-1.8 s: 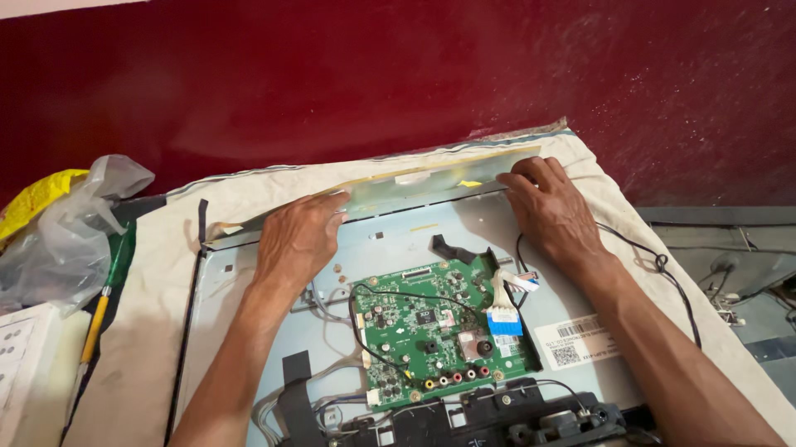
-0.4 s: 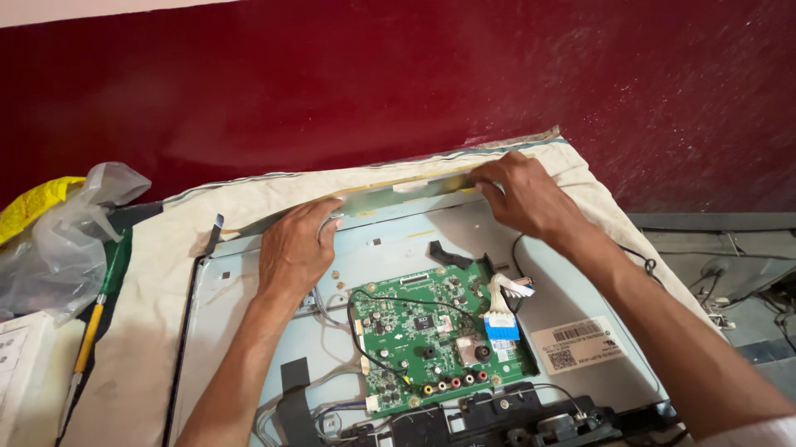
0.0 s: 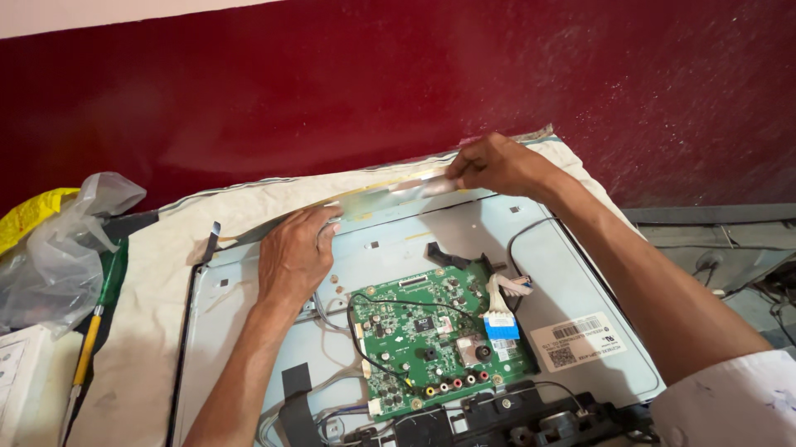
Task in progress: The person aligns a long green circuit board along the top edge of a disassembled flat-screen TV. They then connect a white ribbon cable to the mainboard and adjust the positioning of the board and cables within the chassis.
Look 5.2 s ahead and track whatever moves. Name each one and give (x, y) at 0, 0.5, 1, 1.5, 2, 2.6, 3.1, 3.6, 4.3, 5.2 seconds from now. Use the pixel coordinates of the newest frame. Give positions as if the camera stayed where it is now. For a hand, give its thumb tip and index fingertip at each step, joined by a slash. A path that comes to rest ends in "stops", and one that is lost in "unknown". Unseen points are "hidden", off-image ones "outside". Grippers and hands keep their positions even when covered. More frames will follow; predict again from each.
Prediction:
small piece of yellow tape: (459, 184) (460, 189) (461, 194) (466, 197) (469, 197) (470, 198) (470, 197) (479, 208) hidden (525, 189)
left hand: (335, 227)/(336, 211) (335, 223)/(337, 212) (339, 223)/(336, 218) (341, 223)/(337, 220) (341, 224)/(338, 219) (341, 223)/(338, 221) (339, 222)/(336, 220) (338, 220)/(335, 213) (338, 235)/(333, 215) (315, 257)/(318, 232)
right hand: (461, 180)/(453, 174) (458, 187)/(446, 176) (481, 206)/(463, 199) (496, 215)/(470, 206) (497, 216)/(474, 208) (499, 217)/(477, 211) (506, 216)/(482, 212) (506, 221)/(483, 221) (540, 172)/(542, 172) (526, 193)/(530, 186)

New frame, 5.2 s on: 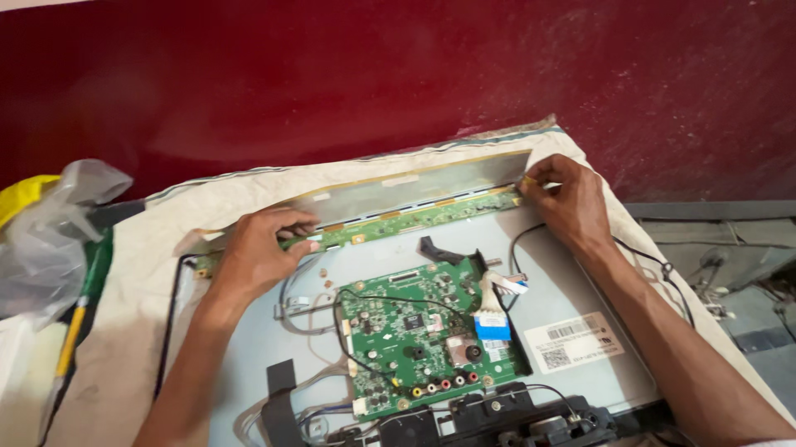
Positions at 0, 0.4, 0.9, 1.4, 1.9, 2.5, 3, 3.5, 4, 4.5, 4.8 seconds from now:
long green circuit board: (373, 228) (378, 227) (377, 228) (374, 226) (376, 227) (375, 227) (378, 226) (385, 227) (413, 224) stops
silver foil cover strip with yellow edge: (373, 196) (377, 197) (376, 199) (373, 195) (376, 197) (376, 196) (379, 195) (388, 197) (395, 196) stops
small piece of yellow tape: (527, 181) (528, 184) (522, 188) (525, 185) (524, 192) (523, 191) (529, 190) (540, 191) (550, 189) stops
left hand: (314, 246)/(317, 221) (255, 265)/(261, 232) (246, 269)/(248, 236) (243, 267)/(245, 234) (241, 268)/(245, 236) (239, 267)/(243, 236) (229, 267)/(239, 235) (221, 269)/(240, 231) (206, 253)/(214, 212) (206, 254)/(213, 213) (191, 246)/(196, 198)
right hand: (528, 186)/(532, 179) (521, 192)/(530, 179) (515, 202)/(532, 182) (520, 201)/(529, 185) (522, 200)/(528, 193) (522, 198)/(526, 189) (529, 200)/(535, 192) (542, 202)/(543, 189) (547, 198)/(551, 189) (547, 198)/(550, 190) (546, 199)/(546, 196)

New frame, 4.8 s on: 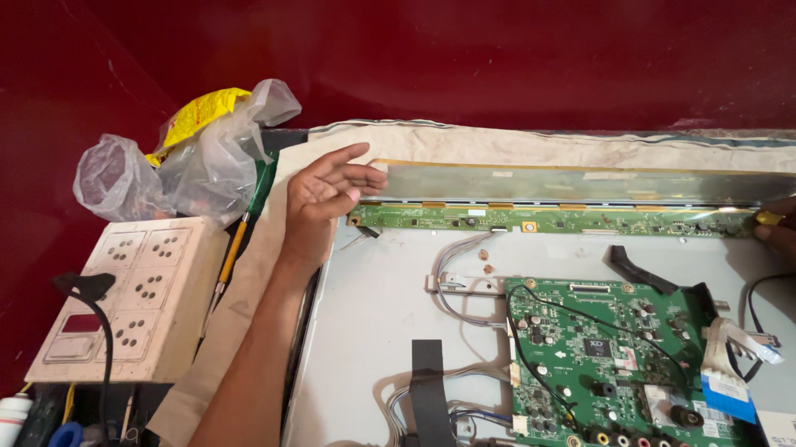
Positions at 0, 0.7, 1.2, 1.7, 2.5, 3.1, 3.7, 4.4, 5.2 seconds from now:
left hand: (355, 197)/(367, 146) (348, 193)/(358, 139) (377, 221)/(390, 144) (373, 225)/(395, 141) (400, 232)/(412, 171) (455, 233)/(462, 196) (464, 246)/(466, 168) (451, 228)/(463, 203) (451, 227)/(463, 203)
right hand: (754, 226)/(754, 222) (755, 225)/(763, 212) (754, 227)/(764, 213) (755, 225)/(764, 213) (745, 229)/(756, 214) (741, 235)/(745, 223) (766, 223)/(771, 189) (785, 217)/(778, 206) (795, 218)/outside

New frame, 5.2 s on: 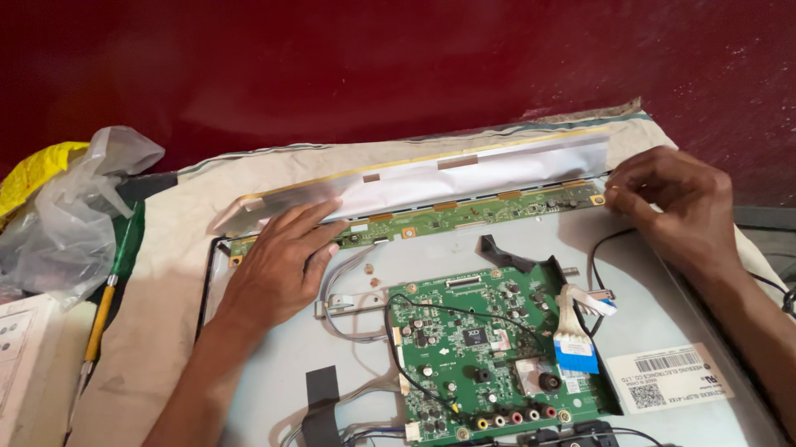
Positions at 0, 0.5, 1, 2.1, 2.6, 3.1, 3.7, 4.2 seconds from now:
white ribbon cable with blue ends: (570, 317) (570, 317) (570, 317) (567, 313) (563, 303) (560, 268) (592, 260) (508, 253)
left hand: (333, 249)/(343, 223) (335, 252)/(344, 224) (335, 249)/(343, 222) (334, 248)/(344, 220) (336, 248)/(344, 223) (337, 250)/(346, 225) (335, 253)/(344, 227) (345, 260)/(353, 230)
right hand: (613, 192)/(616, 190) (588, 230)/(597, 214) (604, 224)/(599, 214) (590, 296)/(573, 275) (571, 303)/(552, 279) (580, 258)/(556, 243) (577, 243)/(581, 244) (537, 237)/(523, 224)

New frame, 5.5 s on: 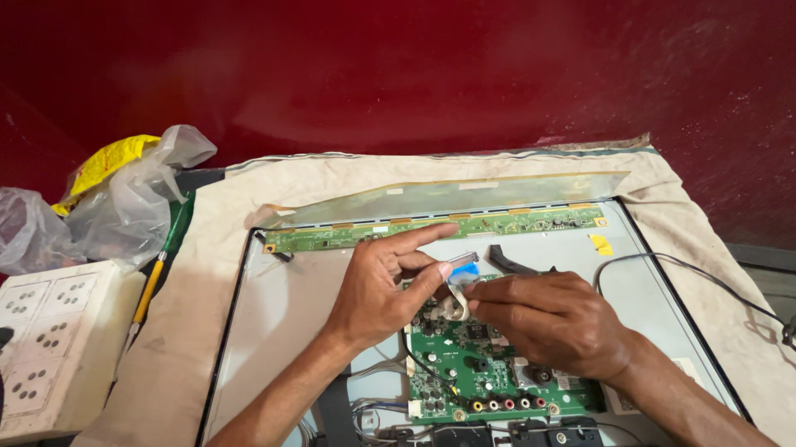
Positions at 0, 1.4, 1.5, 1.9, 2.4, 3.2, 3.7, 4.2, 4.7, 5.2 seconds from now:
white ribbon cable with blue ends: (455, 292) (435, 293) stops
left hand: (445, 270)/(455, 223) (444, 273)/(457, 241) (443, 274)/(457, 244) (441, 275)/(458, 245) (441, 273)/(457, 240) (440, 274)/(457, 243) stops
right hand: (485, 316)/(476, 306) (531, 250)/(521, 241) (528, 252)/(519, 243) (528, 252)/(519, 243) (534, 250)/(524, 241) (543, 267)/(530, 261) (534, 275)/(518, 267) (535, 275)/(518, 268) (535, 277)/(522, 273) (505, 277)/(503, 239)

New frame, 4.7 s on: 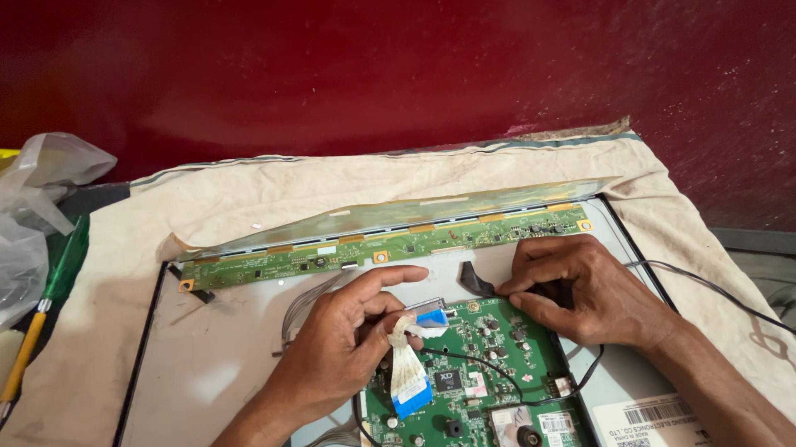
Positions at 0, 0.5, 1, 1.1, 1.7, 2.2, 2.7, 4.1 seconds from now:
left hand: (404, 320)/(425, 277) (406, 323)/(427, 281) (406, 327)/(431, 282) (403, 331)/(432, 279) (404, 325)/(430, 278) (405, 322)/(429, 273) (408, 319)/(429, 272) (400, 341)/(442, 313)
right hand: (519, 303)/(503, 296) (486, 315)/(480, 258) (559, 371)/(545, 261) (570, 366)/(562, 237) (582, 349)/(584, 239) (600, 352)/(581, 233) (600, 355)/(584, 238) (590, 344)/(572, 228)

